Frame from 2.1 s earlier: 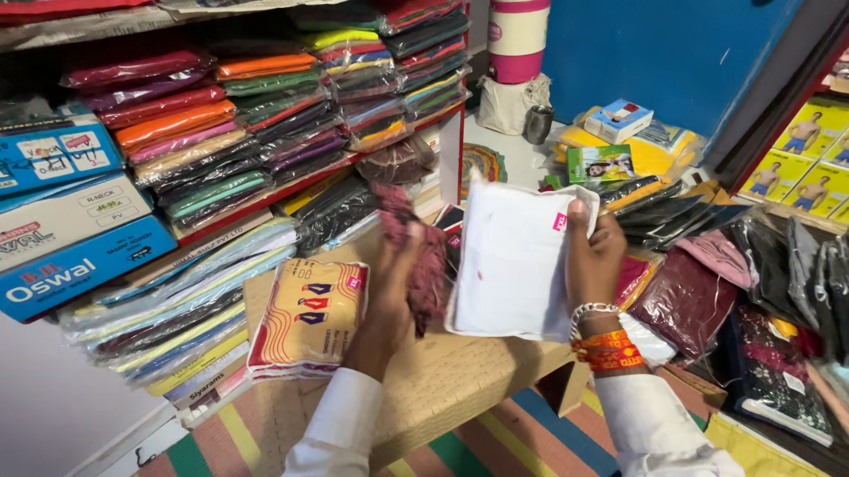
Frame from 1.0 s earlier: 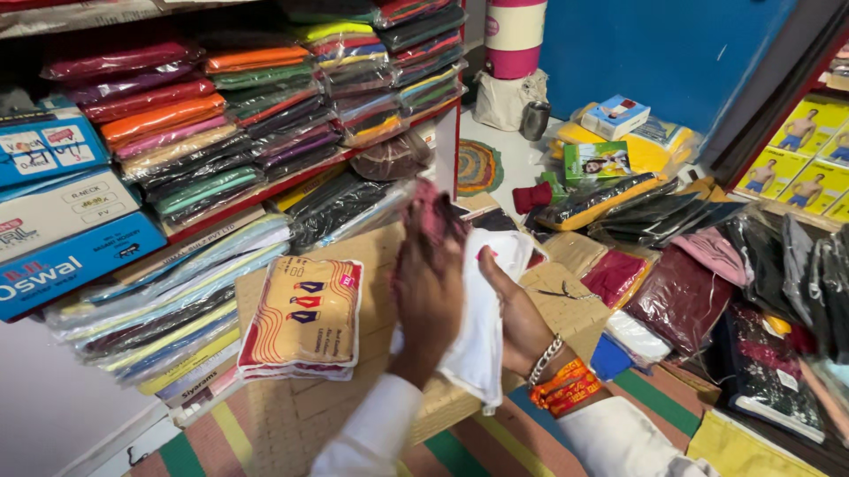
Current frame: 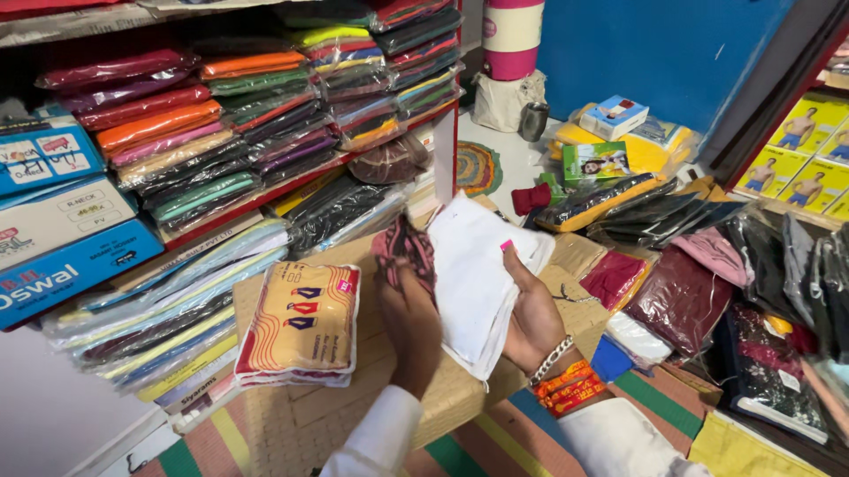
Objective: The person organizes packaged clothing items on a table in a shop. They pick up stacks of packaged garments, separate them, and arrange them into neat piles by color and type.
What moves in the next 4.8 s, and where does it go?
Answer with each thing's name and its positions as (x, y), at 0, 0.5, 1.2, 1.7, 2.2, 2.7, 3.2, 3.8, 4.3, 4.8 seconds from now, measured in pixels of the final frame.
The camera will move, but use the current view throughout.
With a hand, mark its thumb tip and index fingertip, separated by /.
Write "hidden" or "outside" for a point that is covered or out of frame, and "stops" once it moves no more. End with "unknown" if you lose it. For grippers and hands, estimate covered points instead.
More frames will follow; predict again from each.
folded white garment: (475, 281) (474, 306) (494, 333) (462, 286) (469, 295) (476, 315) (453, 315) (412, 327) (435, 271) (465, 290)
clear plastic pouch with pink sticker: (478, 281) (477, 306) (497, 333) (465, 286) (469, 295) (477, 315) (456, 315) (412, 327) (438, 271) (466, 290)
maroon patterned cloth: (403, 252) (403, 216) (467, 244) (384, 268) (418, 296) (437, 273) (379, 248) (341, 248) (294, 223) (411, 250)
left hand: (418, 260)/(415, 246) (409, 216)/(406, 219) (493, 260)/(494, 205) (425, 244)/(428, 223) (411, 222)/(445, 203) (504, 292)/(466, 213) (420, 254)/(373, 211) (363, 213)/(359, 253) (311, 224)/(307, 194) (446, 273)/(433, 233)
right hand: (514, 257)/(474, 254) (504, 266)/(465, 266) (500, 233)/(469, 232) (505, 216)/(456, 218) (449, 225)/(409, 217) (479, 227)/(435, 236) (447, 241)/(409, 247) (428, 276)/(397, 296) (484, 235)/(445, 236) (481, 244)/(458, 237)

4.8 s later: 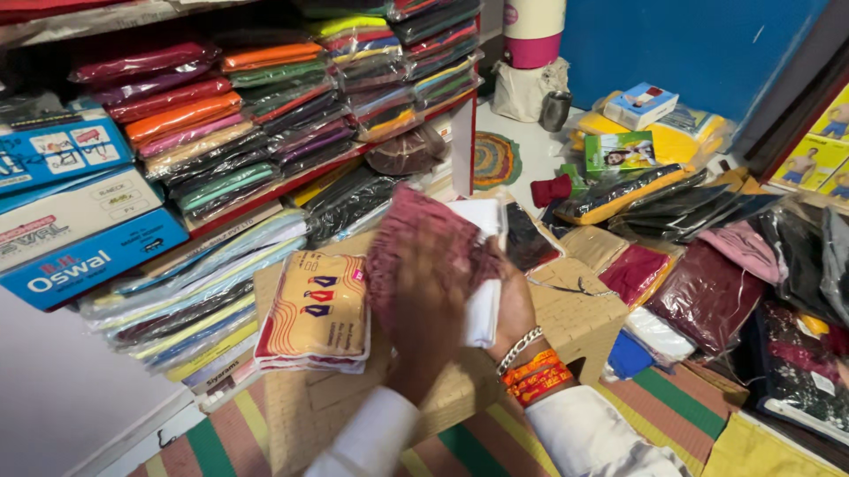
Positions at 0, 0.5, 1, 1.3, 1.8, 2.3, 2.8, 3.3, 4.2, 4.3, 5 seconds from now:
folded white garment: (480, 285) (501, 251) (530, 265) (510, 292) (559, 231) (562, 233) (541, 231) (518, 226) (486, 279) (480, 280) (469, 265)
clear plastic pouch with pink sticker: (482, 285) (504, 251) (531, 265) (511, 292) (560, 231) (562, 233) (541, 231) (518, 226) (486, 275) (481, 276) (475, 259)
maroon patterned cloth: (427, 245) (441, 296) (482, 269) (465, 227) (459, 278) (470, 319) (487, 340) stops
left hand: (461, 268)/(449, 228) (442, 243)/(454, 234) (471, 217)/(500, 215) (516, 238)/(507, 200) (462, 267)/(458, 224) (496, 283)/(461, 225) (502, 259)/(469, 233) (474, 243)/(459, 222) (501, 233)/(508, 220) (497, 235)/(505, 226) (437, 195)/(445, 195)
right hand: (497, 240)/(474, 233) (540, 222)/(507, 216) (555, 217)/(510, 210) (525, 228)/(496, 218) (618, 217)/(579, 206) (626, 214)/(583, 201) (604, 210)/(551, 201) (571, 220)/(528, 211) (497, 246)/(498, 231) (499, 242)/(501, 234) (533, 230)/(533, 213)

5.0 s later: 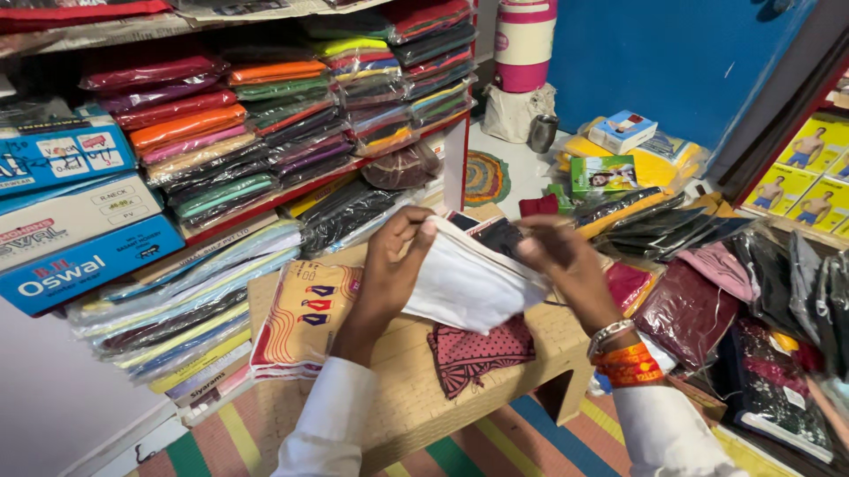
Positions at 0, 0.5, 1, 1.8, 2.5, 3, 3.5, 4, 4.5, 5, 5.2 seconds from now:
folded white garment: (467, 281) (465, 240) (480, 275) (465, 257) (442, 245) (505, 264) (491, 252) (488, 261) (463, 295) (456, 283) (504, 249)
clear plastic pouch with pink sticker: (472, 276) (491, 261) (483, 282) (499, 266) (514, 285) hidden hidden hidden hidden hidden (492, 322)
left hand: (439, 215)/(446, 215) (498, 261)/(455, 244) (457, 263)/(447, 255) (448, 237)/(455, 229) (418, 223)/(419, 205) (508, 254)/(469, 185) (516, 284)/(491, 228) (511, 296)/(480, 240) (462, 268)/(479, 272) (435, 230)/(446, 238) (420, 234)/(420, 252)
right hand: (527, 250)/(526, 234) (516, 250)/(492, 256) (507, 258)/(496, 254) (539, 242)/(526, 257) (525, 226)/(509, 228) (513, 234)/(487, 221) (526, 221)/(486, 219) (519, 233)/(488, 228) (488, 245)/(455, 254) (489, 248)/(458, 251) (547, 230)/(509, 227)

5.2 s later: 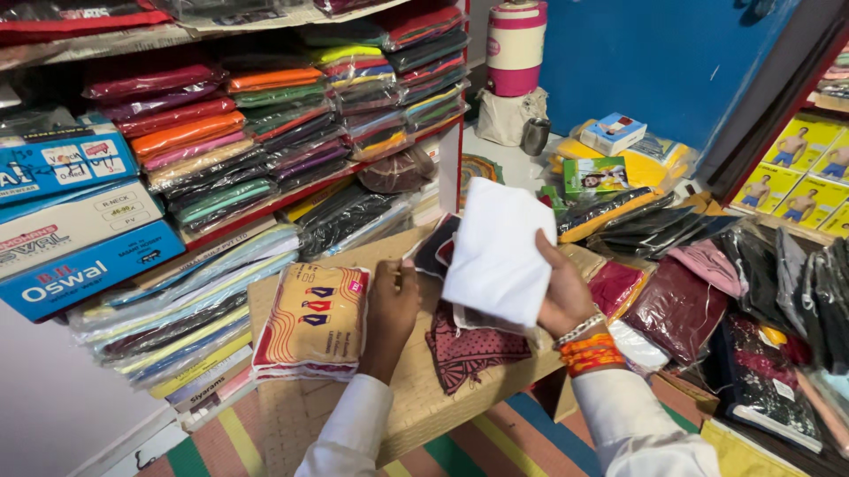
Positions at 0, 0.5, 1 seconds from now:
folded white garment: (499, 252) (461, 264) (453, 260)
clear plastic pouch with pink sticker: (488, 322) (500, 305) (502, 288)
left hand: (417, 239)/(418, 257) (446, 238)/(460, 231) (457, 248)/(444, 233)
right hand: (540, 233)/(503, 231) (522, 246)/(513, 237) (517, 257)/(520, 245)

